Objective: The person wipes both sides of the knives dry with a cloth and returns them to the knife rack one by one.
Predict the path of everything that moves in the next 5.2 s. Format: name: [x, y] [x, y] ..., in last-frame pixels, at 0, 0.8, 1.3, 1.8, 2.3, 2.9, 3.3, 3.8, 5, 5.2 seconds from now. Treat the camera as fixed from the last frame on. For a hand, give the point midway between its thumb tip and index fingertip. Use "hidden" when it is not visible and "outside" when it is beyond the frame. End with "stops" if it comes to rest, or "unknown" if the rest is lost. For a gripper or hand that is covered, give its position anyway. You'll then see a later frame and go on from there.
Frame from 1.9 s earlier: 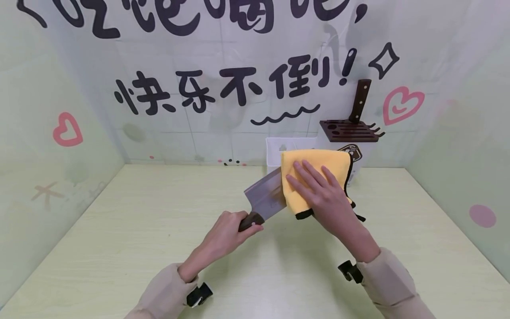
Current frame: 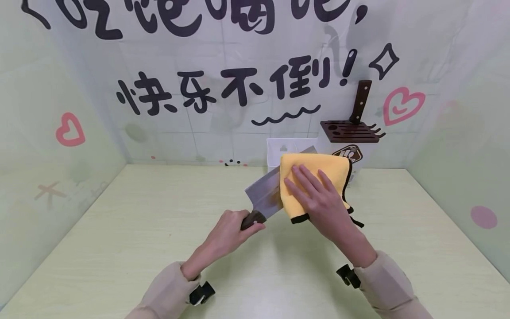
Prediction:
yellow cloth with black trim: [314, 184] [293, 201] [288, 201] [290, 198] [300, 192] [315, 182] [323, 179] [328, 177] [305, 192] [299, 195]
right hand: [291, 187] [267, 207] [264, 210] [267, 207] [276, 197] [292, 184] [300, 181] [305, 181] [278, 196] [273, 200]

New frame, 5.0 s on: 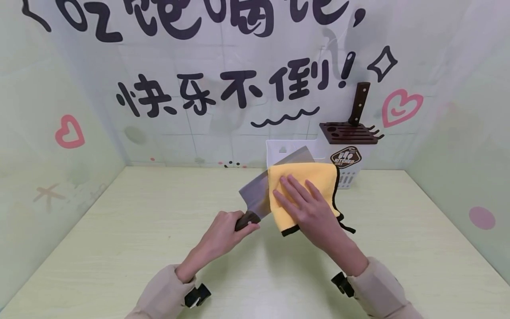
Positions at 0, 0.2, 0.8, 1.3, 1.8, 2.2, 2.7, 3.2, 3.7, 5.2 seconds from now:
yellow cloth with black trim: [304, 194] [299, 197] [289, 203] [286, 207] [290, 205] [298, 201] [311, 194] [322, 189] [327, 187] [299, 198]
right hand: [278, 198] [273, 201] [264, 209] [262, 214] [267, 212] [275, 208] [289, 199] [300, 191] [305, 189] [274, 203]

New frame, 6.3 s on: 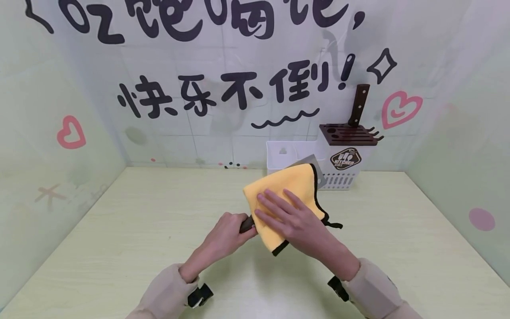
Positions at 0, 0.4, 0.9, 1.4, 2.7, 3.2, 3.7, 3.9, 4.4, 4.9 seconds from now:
yellow cloth with black trim: [284, 204] [283, 203] [285, 199] [294, 194] [315, 182] [322, 180] [326, 179] [323, 181] [313, 188] [300, 196]
right hand: [262, 213] [260, 211] [262, 208] [270, 200] [294, 185] [300, 183] [303, 184] [300, 185] [290, 190] [275, 200]

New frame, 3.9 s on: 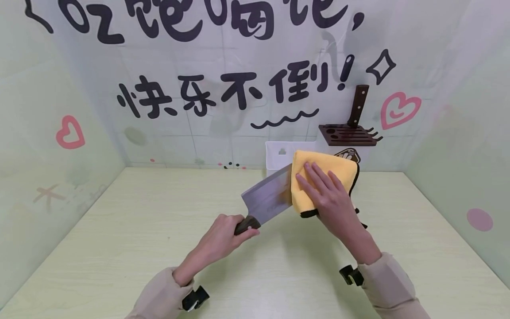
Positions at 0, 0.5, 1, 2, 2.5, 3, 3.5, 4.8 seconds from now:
yellow cloth with black trim: [323, 181] [313, 188] [300, 196] [290, 203] [300, 198] [309, 191] [320, 185] [331, 179]
right hand: [300, 185] [289, 190] [275, 200] [268, 210] [277, 202] [289, 194] [299, 188] [313, 182]

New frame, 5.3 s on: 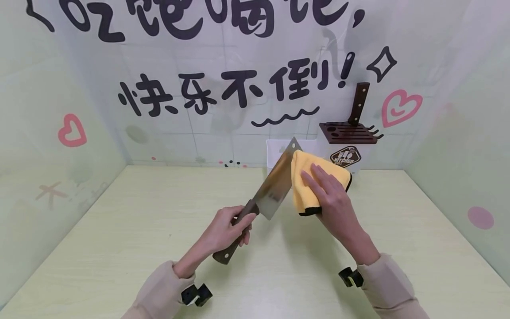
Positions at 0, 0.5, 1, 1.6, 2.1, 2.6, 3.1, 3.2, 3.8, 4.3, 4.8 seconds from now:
yellow cloth with black trim: [320, 182] [308, 188] [295, 197] [288, 203] [287, 202] [291, 199] [296, 194] [298, 192] [307, 186] [310, 181] [314, 175]
right hand: [300, 186] [285, 191] [270, 202] [264, 208] [264, 207] [268, 203] [274, 197] [276, 196] [287, 186] [291, 181] [294, 177]

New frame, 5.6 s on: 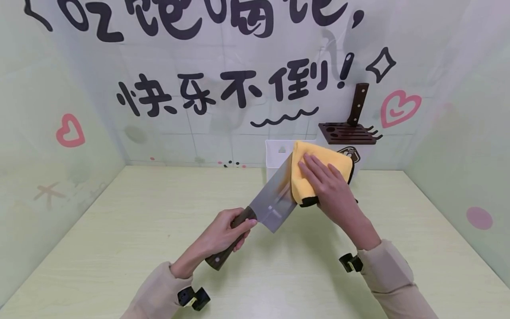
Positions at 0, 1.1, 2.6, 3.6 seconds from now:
yellow cloth with black trim: [320, 173] [314, 180] [293, 201] [287, 208]
right hand: [300, 176] [293, 183] [269, 203] [264, 214]

